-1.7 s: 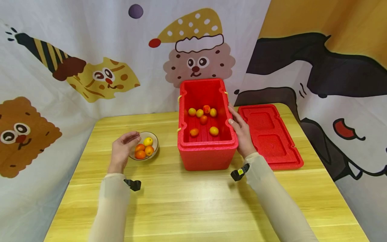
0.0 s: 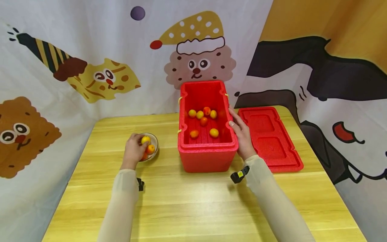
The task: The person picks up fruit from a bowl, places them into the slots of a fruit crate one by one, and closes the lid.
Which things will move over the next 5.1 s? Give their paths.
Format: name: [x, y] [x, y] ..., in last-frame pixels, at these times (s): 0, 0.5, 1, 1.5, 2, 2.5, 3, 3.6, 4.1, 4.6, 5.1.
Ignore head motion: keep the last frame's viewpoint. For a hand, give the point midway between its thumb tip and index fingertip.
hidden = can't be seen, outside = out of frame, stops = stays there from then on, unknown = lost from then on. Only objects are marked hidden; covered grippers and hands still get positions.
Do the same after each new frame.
yellow apricot: [146, 141] [142, 134] [142, 125] [147, 108] [164, 89] [184, 79] [190, 81] [190, 83] [205, 120] stops
left hand: [147, 139] [142, 131] [142, 122] [147, 104] [164, 87] [184, 74] [191, 75] [191, 78] [189, 77] [186, 77] [174, 89]

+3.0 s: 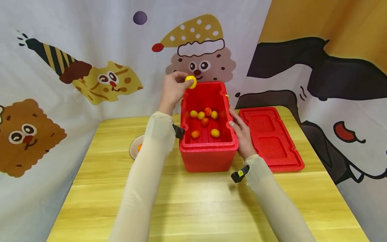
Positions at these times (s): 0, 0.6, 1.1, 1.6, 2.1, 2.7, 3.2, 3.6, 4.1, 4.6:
yellow apricot: [190, 82] [190, 84] [205, 120] stops
left hand: [192, 77] [191, 80] [190, 78] [187, 79] [175, 90] [146, 120] [146, 136] [148, 142] [151, 145] [154, 146]

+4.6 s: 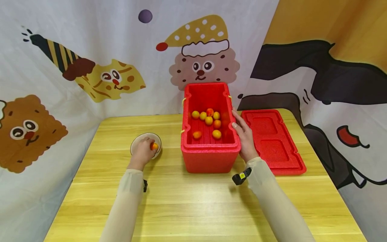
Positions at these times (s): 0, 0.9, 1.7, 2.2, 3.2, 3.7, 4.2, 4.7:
yellow-orange apricot: [154, 146] [149, 140] [151, 111] [167, 93] [192, 82] [196, 84] [195, 121] [195, 121]
left hand: [156, 146] [150, 138] [153, 110] [170, 92] [195, 79] [198, 80] [195, 81] [187, 83]

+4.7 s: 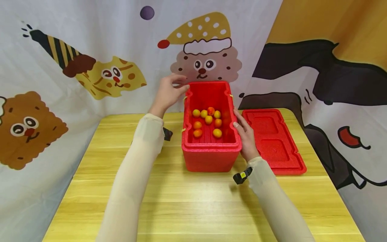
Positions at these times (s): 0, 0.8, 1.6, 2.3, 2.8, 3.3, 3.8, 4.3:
left hand: [189, 82] [155, 109] [146, 134] [147, 138] [151, 141] [151, 142] [150, 140] [150, 139]

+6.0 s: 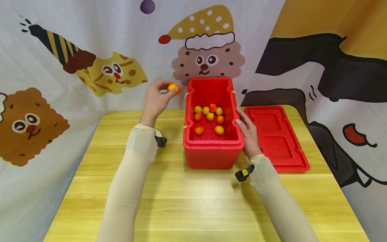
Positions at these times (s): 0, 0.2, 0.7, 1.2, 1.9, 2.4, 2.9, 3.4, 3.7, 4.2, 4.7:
orange-red apricot: [174, 89] [182, 83] [199, 72] [205, 75] [208, 140] stops
left hand: [177, 86] [186, 81] [203, 69] [210, 72] [209, 71] [204, 73] [181, 86] [172, 104] [162, 120] [155, 137] [152, 145]

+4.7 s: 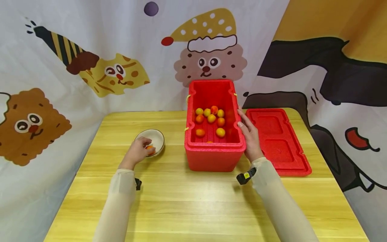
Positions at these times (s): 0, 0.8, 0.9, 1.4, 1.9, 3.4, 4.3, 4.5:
orange-red apricot: [149, 149] [150, 148] [150, 148] [150, 145] [152, 126] [212, 74] [211, 110] [211, 110]
left hand: [153, 146] [153, 147] [153, 147] [152, 143] [154, 124] [217, 70] [211, 74] [213, 74]

